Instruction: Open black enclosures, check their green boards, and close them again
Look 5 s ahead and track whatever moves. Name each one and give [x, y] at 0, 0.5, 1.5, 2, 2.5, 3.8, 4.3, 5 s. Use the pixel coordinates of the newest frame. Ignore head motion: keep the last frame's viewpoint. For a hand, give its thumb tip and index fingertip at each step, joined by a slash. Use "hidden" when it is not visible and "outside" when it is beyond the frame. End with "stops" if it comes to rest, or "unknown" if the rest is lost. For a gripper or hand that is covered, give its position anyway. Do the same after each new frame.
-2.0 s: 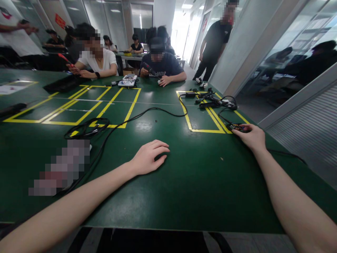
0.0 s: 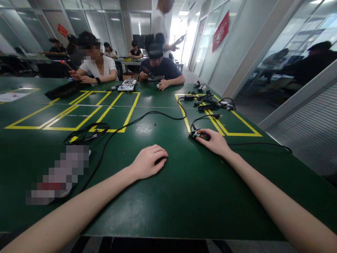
black corded adapter with green board: [202, 136] [169, 170] [168, 158] [166, 160] [165, 159] [166, 153] stops
black enclosure base with white label: [193, 138] [165, 181] [168, 178] [168, 178] [168, 178] [163, 162] [170, 157] [168, 160]
left hand: [165, 159]/[169, 158] [172, 174]/[167, 166] [161, 158]/[164, 158] [157, 158]/[161, 154] [157, 154]/[161, 151] [163, 154]/[163, 144] [167, 160]/[166, 148] [166, 157]/[164, 152]
right hand: [197, 138]/[197, 133] [167, 177]/[163, 168] [169, 161]/[169, 159] [170, 163]/[166, 159] [169, 162]/[167, 155] [170, 166]/[168, 162] [170, 162]/[172, 163] [172, 158]/[172, 165]

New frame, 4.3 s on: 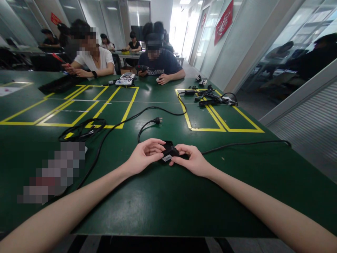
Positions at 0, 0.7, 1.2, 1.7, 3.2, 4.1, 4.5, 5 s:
black corded adapter with green board: [165, 151] [165, 151] [165, 151] hidden [165, 155] [165, 157] [165, 164] [166, 158]
black enclosure base with white label: [170, 155] [167, 157] [172, 163] [168, 161] [162, 168] [164, 169] [164, 169] [167, 164]
left hand: [166, 157]/[165, 145] [165, 154]/[163, 149] [169, 165]/[170, 152] [168, 159]/[167, 153] [153, 154]/[166, 152] [150, 153]/[149, 155] [156, 164]/[152, 159] [159, 164]/[158, 156]
right hand: [169, 160]/[171, 160] [172, 156]/[171, 162] [172, 155]/[169, 159] [171, 158]/[173, 164] [169, 172]/[164, 173] [181, 158]/[179, 159] [180, 163]/[176, 163] [179, 157]/[177, 157]

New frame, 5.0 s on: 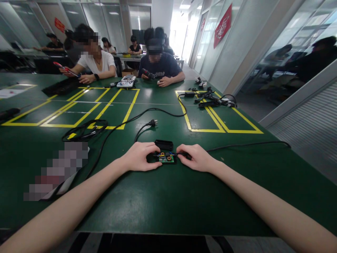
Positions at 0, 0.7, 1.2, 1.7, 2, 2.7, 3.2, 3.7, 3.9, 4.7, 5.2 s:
black enclosure lid: [164, 145] [164, 145] [164, 145] [166, 146] [167, 145] [167, 147] [168, 149] [168, 155] [168, 155] hidden hidden
left hand: [160, 163]/[159, 156] [154, 156]/[154, 159] [157, 149]/[156, 152] [157, 148]/[158, 145] [158, 146]/[156, 147] [157, 147]/[156, 147] [155, 144]/[156, 147] [164, 162]/[162, 152] [164, 164]/[165, 153] [166, 165]/[164, 158] [167, 164]/[165, 158]
right hand: [179, 157]/[177, 157] [178, 157]/[178, 159] [176, 145]/[171, 141] [175, 148]/[173, 149] [175, 147]/[177, 143] [175, 149]/[175, 144] [179, 142]/[176, 143] [175, 155]/[173, 149] [172, 164]/[169, 153] [175, 167]/[171, 159] [170, 165]/[171, 160]

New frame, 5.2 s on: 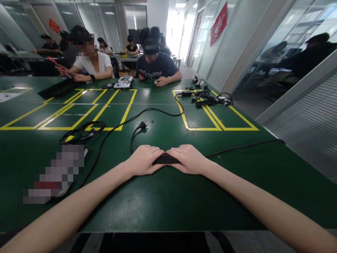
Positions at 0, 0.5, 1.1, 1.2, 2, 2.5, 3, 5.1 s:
black corded adapter with green board: [166, 160] [165, 161] [167, 161] [167, 160] [167, 160] [170, 149] [244, 103] hidden
left hand: [165, 164]/[163, 157] [167, 167]/[163, 158] [167, 165]/[163, 158] [167, 165]/[163, 157] [164, 164]/[164, 155] [160, 153]/[164, 139] [159, 155]/[163, 143] [160, 156]/[163, 147]
right hand: [167, 164]/[168, 159] [167, 166]/[169, 161] [168, 166]/[166, 157] [169, 165]/[166, 157] [170, 168]/[164, 158] [176, 157]/[170, 149] [239, 106]/[244, 103] [225, 123]/[231, 120]

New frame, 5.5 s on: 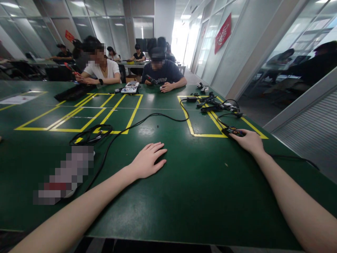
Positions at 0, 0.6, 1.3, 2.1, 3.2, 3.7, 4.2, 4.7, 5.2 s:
black corded adapter with green board: [235, 132] [171, 173] [172, 162] [172, 161] [170, 156] [170, 155] [172, 162] [172, 163] [171, 158]
black enclosure base: [226, 133] [207, 145] [172, 168] [172, 168] [172, 168] [172, 168] [172, 168] [173, 168] [171, 163]
left hand: [165, 161]/[168, 152] [173, 176]/[168, 170] [172, 183]/[173, 153] [167, 159]/[170, 160] [164, 156]/[166, 150] [161, 151]/[161, 155] [160, 160]/[161, 162] [161, 163]/[164, 164] [160, 156]/[162, 157]
right hand: [228, 133]/[232, 134] [171, 183]/[166, 173] [171, 169]/[172, 160] [173, 166]/[171, 159] [177, 159]/[176, 155] [183, 156]/[181, 158] [186, 161]/[184, 162] [185, 163]/[185, 163] [184, 159]/[182, 161]

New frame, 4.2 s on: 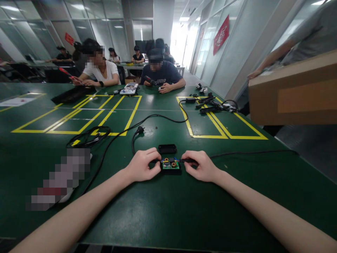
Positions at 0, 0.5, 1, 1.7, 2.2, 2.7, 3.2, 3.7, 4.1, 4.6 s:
black enclosure base: [171, 172] [172, 171] [170, 165] stops
black enclosure lid: [167, 149] [167, 149] [167, 149] [167, 149] [167, 149] [167, 149] [171, 150] [172, 151] [172, 151] [173, 154]
left hand: [158, 162]/[160, 164] [160, 165]/[162, 167] [159, 158]/[161, 159] [157, 159]/[160, 162] [158, 160]/[159, 162] [166, 168]/[164, 152] [165, 166]/[164, 155] [164, 165]/[163, 156] [165, 165]/[158, 158] [164, 166]/[160, 152]
right hand: [185, 164]/[183, 165] [184, 165]/[184, 166] [183, 161]/[181, 163] [178, 164]/[179, 160] [178, 164]/[178, 159] [177, 158]/[171, 148] [179, 153]/[175, 156] [177, 154]/[174, 151] [176, 154]/[172, 151] [177, 157]/[173, 153]

